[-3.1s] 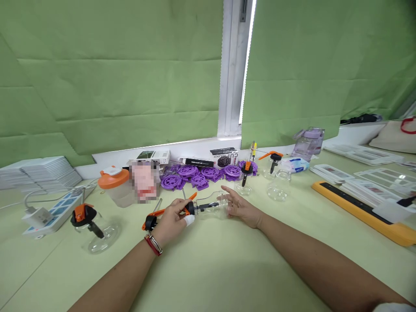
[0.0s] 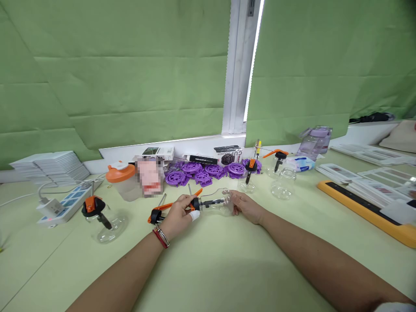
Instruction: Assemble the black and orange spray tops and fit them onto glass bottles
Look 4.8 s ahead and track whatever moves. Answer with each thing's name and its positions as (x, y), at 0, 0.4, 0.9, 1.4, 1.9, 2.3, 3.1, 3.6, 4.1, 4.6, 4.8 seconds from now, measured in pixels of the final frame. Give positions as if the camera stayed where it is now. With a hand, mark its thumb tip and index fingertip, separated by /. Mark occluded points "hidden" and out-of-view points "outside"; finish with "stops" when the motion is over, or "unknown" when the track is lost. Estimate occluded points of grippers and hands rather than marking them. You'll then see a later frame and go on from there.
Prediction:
clear glass bottle: (218, 204) (219, 204) (218, 204) (218, 203) (217, 202) (218, 201) (224, 188) (225, 183) stops
black and orange spray top: (196, 203) (195, 203) (195, 203) (195, 203) (195, 203) (193, 202) (224, 172) (226, 166) stops
clear glass bottle: (283, 184) (283, 184) (283, 184) (283, 184) (283, 184) (283, 184) (283, 184) (283, 184) (282, 183) (237, 202) (221, 201)
black and orange spray top: (157, 216) (157, 216) (157, 216) (157, 216) (157, 216) (157, 216) (157, 216) (166, 218) (179, 220) (182, 215) (181, 212)
left hand: (200, 212)/(203, 197) (200, 213)/(203, 196) (199, 213)/(203, 198) (198, 212)/(202, 198) (198, 211)/(202, 198) (196, 210)/(200, 195) (161, 205)/(165, 199) (167, 227)/(174, 204) (177, 230)/(187, 219) (184, 228)/(189, 215) (184, 221)/(187, 209)
right hand: (231, 196)/(221, 192) (231, 196)/(222, 192) (230, 197)/(221, 194) (230, 199)/(222, 190) (229, 201)/(223, 187) (227, 204)/(223, 184) (222, 199)/(227, 181) (238, 200)/(238, 182) (270, 190)/(291, 180) (243, 210)/(243, 189) (229, 212)/(229, 188)

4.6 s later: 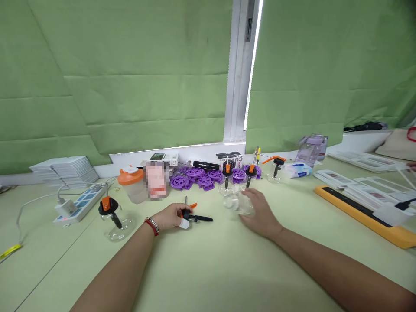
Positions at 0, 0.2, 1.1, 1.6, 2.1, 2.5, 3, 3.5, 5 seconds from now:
clear glass bottle: (239, 204) (224, 203) (224, 203) (224, 204) (222, 207) (221, 206) (221, 207) (222, 213) (220, 207)
black and orange spray top: (188, 214) (187, 211) (192, 209) (194, 208) (199, 208) (198, 208) (198, 208) (197, 211) (194, 207)
left hand: (189, 226)/(194, 215) (189, 220)/(192, 210) (197, 219)/(194, 206) (202, 217)/(196, 206) (205, 218)/(202, 206) (205, 217)/(202, 207) (205, 219)/(203, 208) (205, 220)/(202, 210) (201, 216)/(198, 204)
right hand: (244, 211)/(244, 192) (231, 213)/(231, 191) (234, 200)/(231, 188) (235, 200)/(231, 190) (230, 203)/(226, 194) (230, 204)/(225, 194) (230, 208)/(225, 193) (228, 201)/(224, 205) (229, 214)/(223, 194)

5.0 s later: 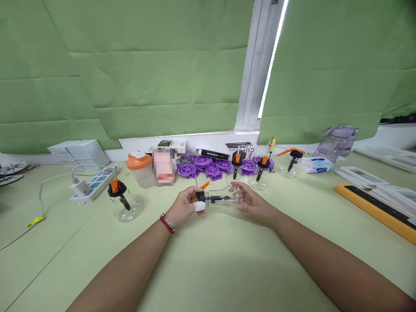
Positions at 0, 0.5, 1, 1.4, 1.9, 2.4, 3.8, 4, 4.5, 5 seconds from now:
right hand: (237, 206)/(231, 185) (238, 206)/(234, 184) (239, 194)/(230, 188) (239, 192)/(230, 194) (238, 196)/(229, 190) (239, 196)/(230, 192) (238, 200)/(231, 184) (236, 195)/(229, 190) stops

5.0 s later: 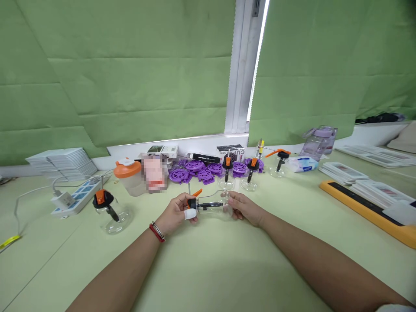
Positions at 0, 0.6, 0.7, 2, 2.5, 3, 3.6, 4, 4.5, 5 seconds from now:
clear glass bottle: (216, 206) (216, 207) (219, 208) (207, 200) (207, 186) (214, 190) stops
black and orange spray top: (192, 203) (192, 205) (194, 205) (206, 182) (208, 170) (213, 172) stops
glass bottle with spray top: (112, 212) (112, 212) (112, 212) (112, 212) (112, 212) (123, 214) (185, 185) (189, 181) (192, 186) (186, 214)
glass bottle with spray top: (251, 175) (251, 175) (251, 175) (251, 175) (251, 175) (251, 175) (249, 175) (240, 178) (235, 184) (238, 184)
left hand: (199, 212)/(197, 201) (200, 215)/(196, 204) (200, 216)/(197, 204) (203, 210)/(200, 191) (110, 185)/(79, 179) (133, 212)/(116, 211) (191, 191)/(184, 180) (194, 189)/(191, 177) (197, 194)/(193, 180) (186, 223)/(190, 201)
right hand: (227, 199)/(221, 196) (226, 200)/(220, 196) (226, 199)/(220, 197) (207, 208)/(212, 189) (207, 193)/(213, 178) (238, 192)/(244, 181) (245, 183)/(249, 173) (239, 188)/(238, 178) (234, 197)/(233, 184) (247, 184)/(249, 175)

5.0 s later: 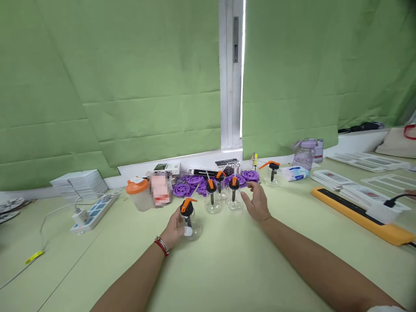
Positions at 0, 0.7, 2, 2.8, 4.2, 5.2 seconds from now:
glass bottle with spray top: (189, 220) (196, 253) (188, 250) (188, 249) (183, 231) (197, 226)
left hand: (190, 230)/(193, 210) (199, 227)/(202, 215) (194, 217)/(196, 221) (195, 217)/(197, 221) (173, 209)/(176, 208) (183, 209)/(184, 221)
right hand: (241, 193)/(243, 185) (213, 204)/(219, 215) (212, 214)/(216, 218) (213, 213)/(217, 219) (215, 214)/(217, 227) (214, 246)/(207, 217)

